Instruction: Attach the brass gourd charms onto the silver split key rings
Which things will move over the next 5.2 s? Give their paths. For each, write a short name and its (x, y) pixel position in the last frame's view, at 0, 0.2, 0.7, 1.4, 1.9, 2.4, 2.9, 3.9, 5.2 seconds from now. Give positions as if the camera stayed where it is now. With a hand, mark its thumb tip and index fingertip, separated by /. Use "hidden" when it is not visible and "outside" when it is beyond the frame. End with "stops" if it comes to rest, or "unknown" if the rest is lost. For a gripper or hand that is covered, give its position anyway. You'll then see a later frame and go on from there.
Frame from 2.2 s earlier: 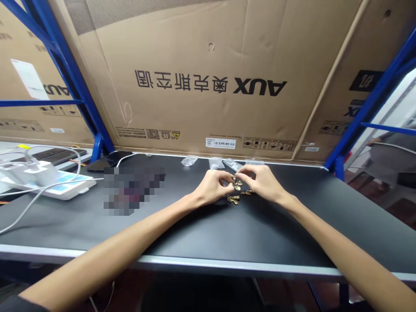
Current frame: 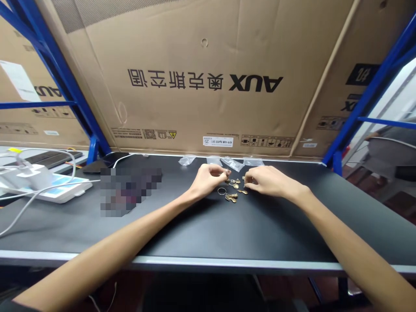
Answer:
small brass charm: (244, 192) (244, 192) (240, 190) (233, 179) (230, 177) hidden hidden hidden hidden
right hand: (248, 184)/(250, 189) (248, 186)/(249, 191) (241, 188)/(242, 193) (233, 177)/(233, 179) (232, 180)/(228, 180) (241, 182)/(238, 185) (246, 186)/(246, 189) (234, 169)/(241, 179) (234, 173)/(233, 173)

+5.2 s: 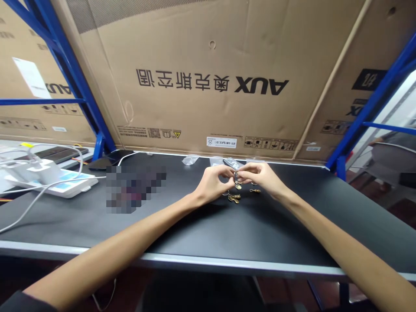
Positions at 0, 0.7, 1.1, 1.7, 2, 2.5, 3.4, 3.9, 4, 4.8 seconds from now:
split key ring: (225, 193) (225, 193) (225, 193) (225, 193) (225, 193) (225, 191) (232, 181) (235, 181) (235, 181) (235, 176)
left hand: (235, 181)/(235, 183) (232, 181)/(234, 183) (232, 169)/(232, 173) (233, 171)/(228, 173) (234, 174)/(233, 180) (221, 189)/(225, 190) (233, 184)/(232, 184) (239, 181)/(237, 186) (239, 181)/(238, 185) (234, 179)/(235, 180)
right hand: (237, 174)/(237, 174) (237, 179)/(234, 178) (239, 179)/(233, 180) (243, 172)/(237, 176) (239, 175)/(235, 177) (235, 197)/(233, 197) (236, 182)/(235, 185) (239, 181)/(238, 183) (239, 181)/(237, 183) (240, 174)/(237, 176)

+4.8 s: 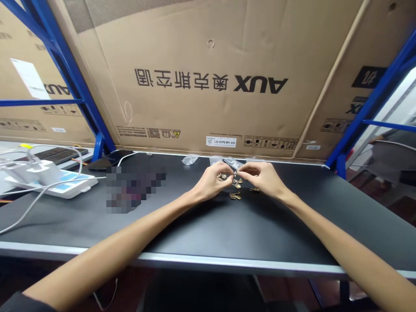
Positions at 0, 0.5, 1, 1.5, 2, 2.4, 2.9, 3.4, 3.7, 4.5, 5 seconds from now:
split key ring: (234, 175) (231, 174) (224, 168) (226, 171) (228, 172) (234, 177) (231, 175) (230, 173) (230, 172) (234, 176) (233, 176)
brass gourd charm: (237, 196) (237, 196) (237, 196) (238, 196) (237, 186) (236, 177) (232, 177) hidden hidden hidden hidden
left hand: (234, 178)/(235, 179) (233, 174)/(232, 178) (229, 165)/(226, 169) (231, 167)/(227, 171) (232, 170)/(228, 174) (233, 182)/(233, 182) (233, 176)/(231, 177) (232, 173)/(230, 175) (233, 172)/(230, 175) (233, 180)/(233, 181) (233, 179)/(233, 180)
right hand: (239, 173)/(237, 176) (236, 179)/(232, 182) (238, 195)/(238, 196) (245, 197)/(242, 200) (237, 186)/(238, 190) (237, 173)/(235, 178) (238, 174)/(234, 174) (253, 188)/(253, 191) (251, 190)/(255, 192) (238, 173)/(237, 177) (238, 172)/(235, 175)

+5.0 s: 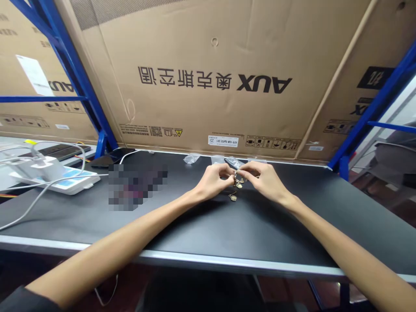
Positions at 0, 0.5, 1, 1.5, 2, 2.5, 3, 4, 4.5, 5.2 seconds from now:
round brass charm: (233, 198) (233, 198) (233, 198) (233, 197) (237, 177) (237, 177) (238, 176) hidden hidden hidden
left hand: (235, 178)/(235, 180) (235, 178)/(235, 179) (233, 172)/(231, 174) (232, 172)/(230, 174) (234, 180)/(234, 180) (233, 180)/(234, 181) (234, 180)/(234, 181) (233, 172)/(233, 175) (232, 172)/(236, 172) (231, 168)/(230, 173)
right hand: (240, 172)/(237, 175) (238, 175)/(235, 177) (247, 182)/(246, 185) (233, 193)/(232, 197) (240, 172)/(238, 176) stops

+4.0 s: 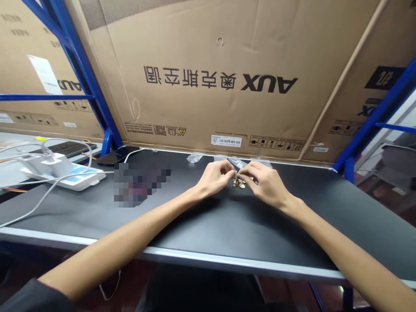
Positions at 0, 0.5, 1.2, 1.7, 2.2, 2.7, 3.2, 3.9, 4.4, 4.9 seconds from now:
split key ring: (236, 173) (236, 172) (234, 170) (229, 169) (226, 176) hidden hidden hidden hidden hidden
split key ring: (238, 181) (238, 181) (238, 181) (238, 181) (238, 181) (239, 182) (237, 179) (243, 174) (237, 170) (237, 171)
left hand: (236, 172)/(235, 175) (235, 171)/(239, 172) (234, 167)/(233, 173) (231, 162)/(231, 166) (228, 180)/(229, 181) (236, 186)/(235, 187) (234, 180)/(233, 182) (246, 175)/(246, 179) (237, 172)/(236, 175) (239, 175)/(237, 176)
right hand: (241, 175)/(239, 177) (243, 173)/(240, 175) (243, 173)/(241, 174) (243, 179)/(241, 181) (247, 180)/(242, 179) (246, 182)/(245, 183) (247, 180)/(242, 177) (245, 172)/(243, 178) (249, 179)/(251, 185) (256, 186)/(252, 186)

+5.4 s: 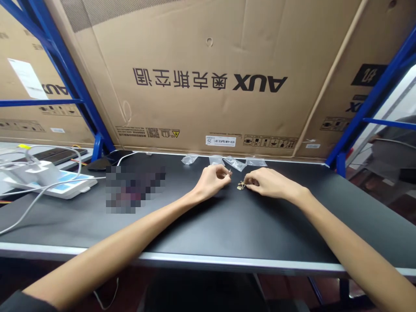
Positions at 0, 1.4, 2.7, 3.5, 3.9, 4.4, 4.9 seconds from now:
round brass charm: (240, 187) (240, 187) (239, 178) (233, 176) (225, 181) hidden hidden
right hand: (250, 184)/(246, 188) (235, 178)/(233, 181) (243, 177)/(240, 179) (238, 178)/(234, 181) (246, 180)/(245, 183) (242, 175)/(240, 177) (237, 175)/(236, 178)

